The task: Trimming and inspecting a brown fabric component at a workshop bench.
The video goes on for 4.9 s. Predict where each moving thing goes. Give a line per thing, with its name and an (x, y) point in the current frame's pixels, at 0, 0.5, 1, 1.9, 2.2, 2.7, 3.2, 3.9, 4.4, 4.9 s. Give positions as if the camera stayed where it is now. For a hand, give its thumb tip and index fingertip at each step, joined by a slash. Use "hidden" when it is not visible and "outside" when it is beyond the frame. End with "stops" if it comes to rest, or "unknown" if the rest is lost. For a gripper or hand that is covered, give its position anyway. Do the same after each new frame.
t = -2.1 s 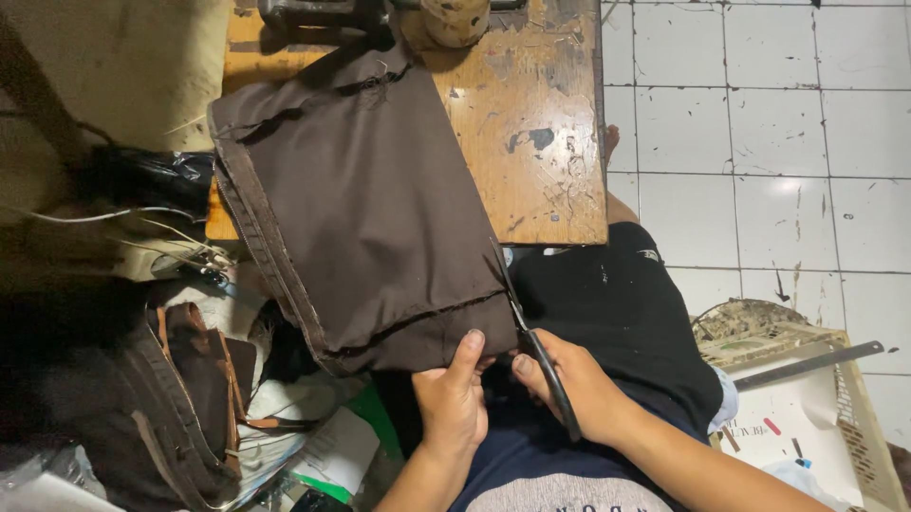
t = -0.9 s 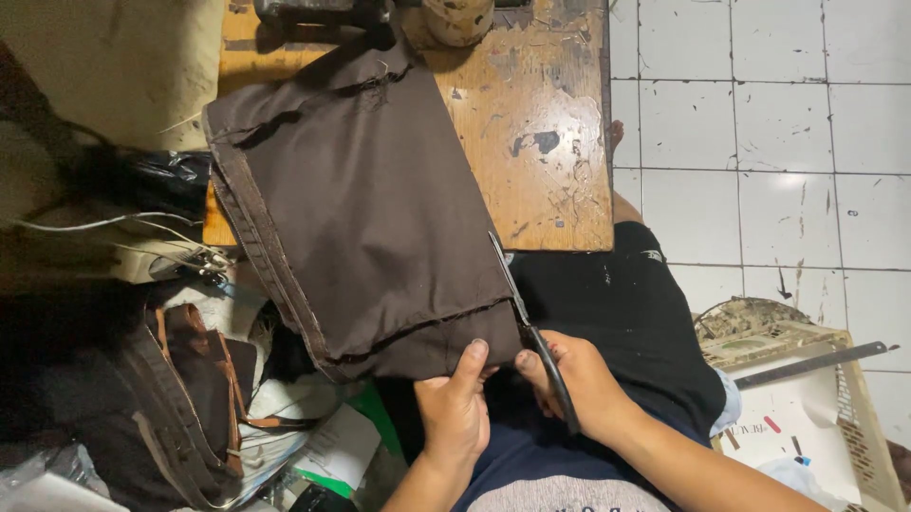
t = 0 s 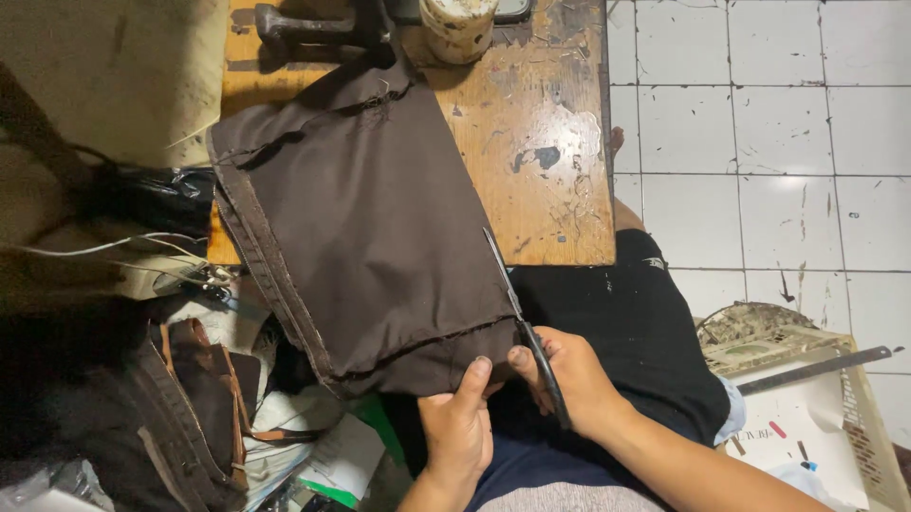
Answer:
black-handled scissors: (522, 324) (513, 300) (512, 298) (501, 276) (502, 273) (501, 275) (492, 253) (487, 238) (491, 236) (482, 220)
right hand: (508, 349)/(527, 372) (498, 323)/(521, 349) (495, 322)/(523, 348) (486, 297)/(515, 324) (484, 296)/(516, 321) (484, 296)/(519, 322) (473, 275)/(516, 302) (466, 258)/(511, 296) (470, 255)/(517, 286) (460, 238)/(507, 277)

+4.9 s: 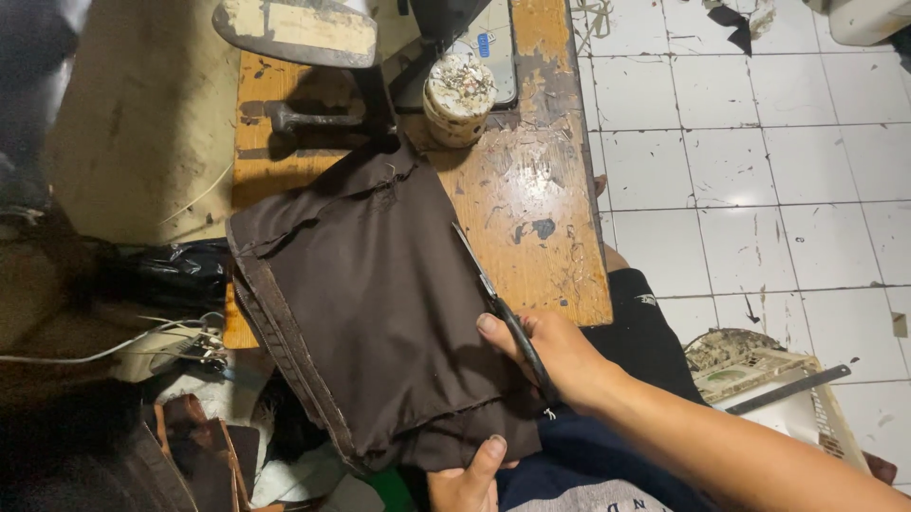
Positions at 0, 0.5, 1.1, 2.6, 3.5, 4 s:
black-handled scissors: (498, 303) (500, 303) (496, 289) (486, 257) (481, 247) (478, 241)
left hand: (497, 439)/(465, 401) (498, 440)/(474, 411) (500, 441)/(490, 442) (502, 446)/(497, 442) (504, 445)/(486, 426) (501, 443)/(494, 454)
right hand: (479, 321)/(526, 356) (482, 319)/(530, 343) (478, 300)/(526, 335) (463, 263)/(510, 302) (460, 257)/(507, 290) (456, 248)/(506, 285)

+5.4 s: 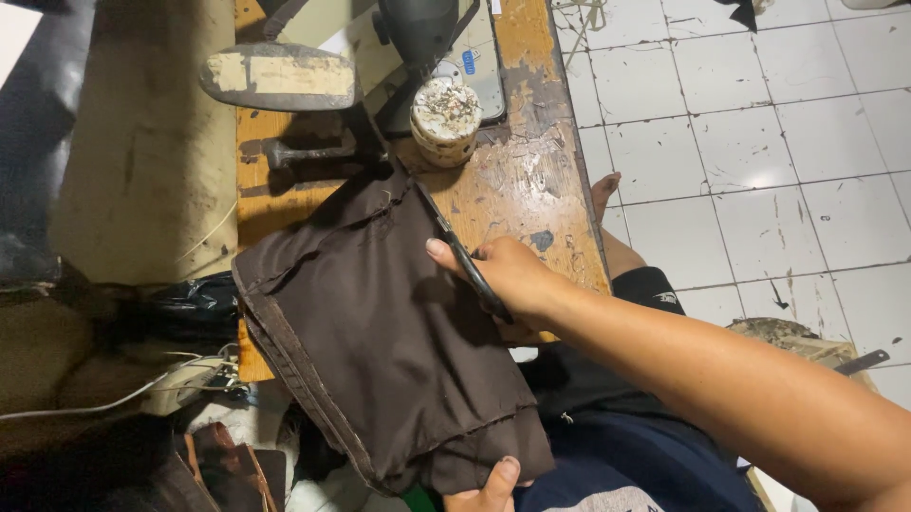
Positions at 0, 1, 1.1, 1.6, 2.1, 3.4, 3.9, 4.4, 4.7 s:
black-handled scissors: (453, 242) (452, 236) (454, 232) (498, 233) (579, 188) (548, 202) stops
left hand: (512, 456)/(501, 456) (508, 446)/(508, 459) (500, 442)/(500, 455) (504, 449)/(490, 430) (494, 450)/(462, 423) (517, 436)/(517, 425) (509, 444)/(515, 440) (437, 475)/(439, 477) (332, 446)/(292, 428)
right hand: (429, 243)/(481, 286) (426, 237)/(483, 269) (431, 236)/(489, 270) (482, 226)/(506, 277) (581, 217)/(611, 220) outside unknown

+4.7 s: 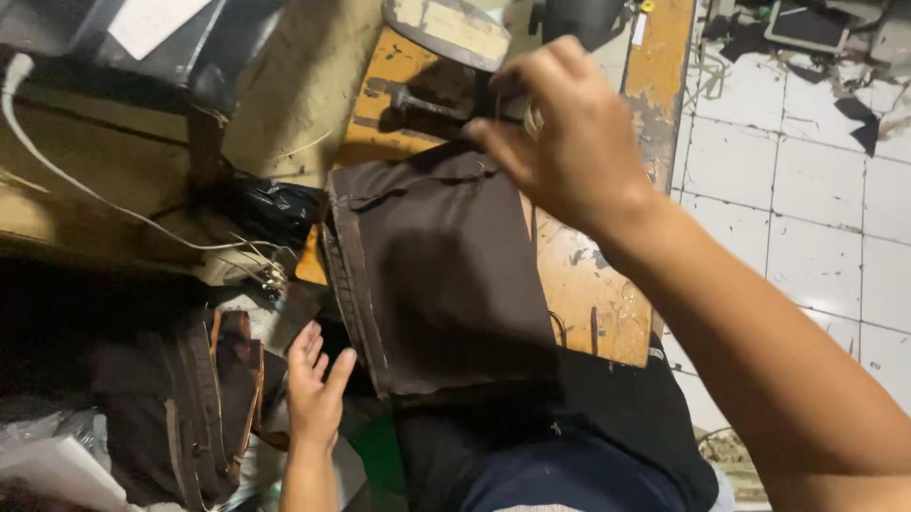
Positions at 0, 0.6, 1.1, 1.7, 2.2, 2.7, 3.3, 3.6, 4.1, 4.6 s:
brown zippered fabric lining: (444, 277) (436, 284) (370, 350) (319, 407) outside outside outside outside (872, 509) (786, 511)
left hand: (350, 355)/(319, 328) (379, 332)/(378, 319) (314, 415)/(308, 388) (243, 485)/(233, 474) outside outside (647, 477)/(679, 405) (616, 441)/(647, 387) (499, 392)/(517, 340) (495, 392)/(501, 340)
right hand: (468, 141)/(497, 104) (481, 76)/(490, 30) (481, 80)/(496, 29) (513, 393)/(494, 358) outside/(682, 456) outside/(724, 492) outside outside outside outside

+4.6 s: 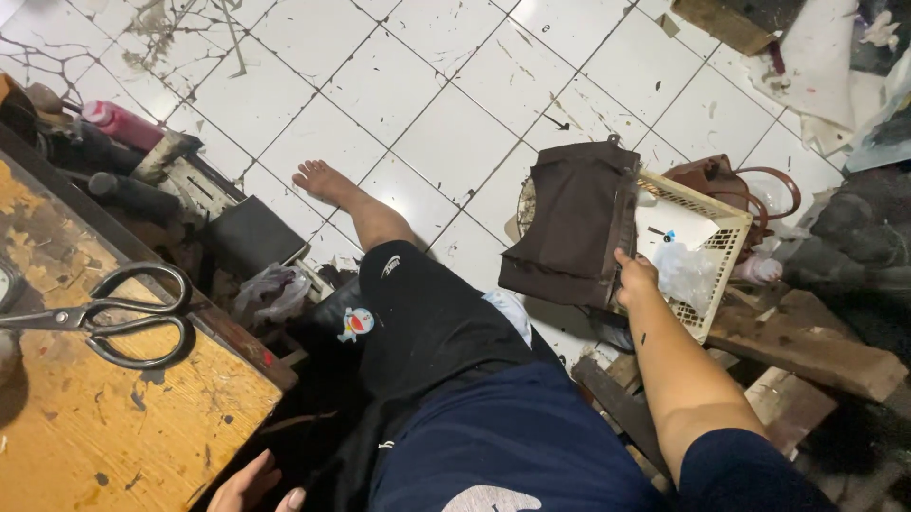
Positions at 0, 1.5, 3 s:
left hand: (302, 493)/(267, 449) outside outside
right hand: (616, 247)/(632, 252) (441, 271)/(471, 274) (417, 283)/(442, 270)

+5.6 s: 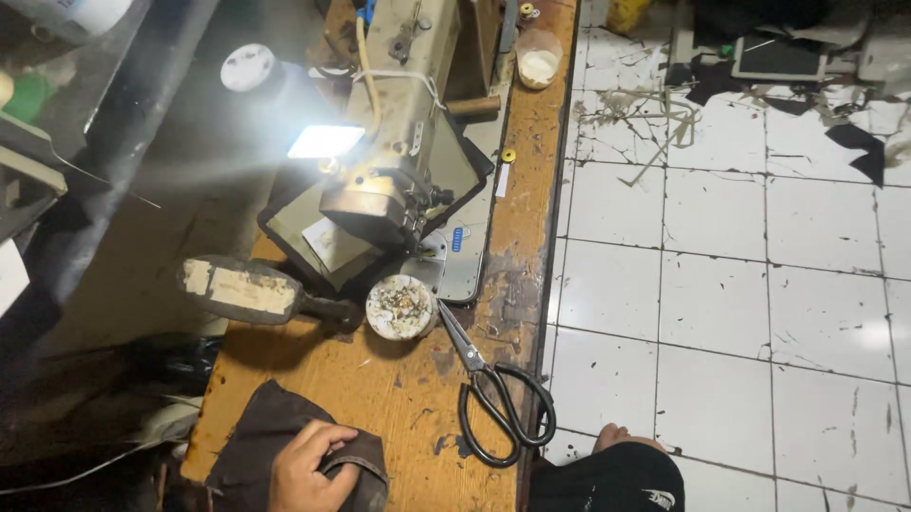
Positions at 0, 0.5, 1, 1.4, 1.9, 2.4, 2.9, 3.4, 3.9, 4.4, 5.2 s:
brown zippered fabric lining: (292, 455) (298, 503) outside outside outside outside outside outside outside outside outside
left hand: (350, 454)/(356, 433) (345, 463)/(350, 444) (322, 487)/(326, 471) outside outside outside outside outside outside outside outside

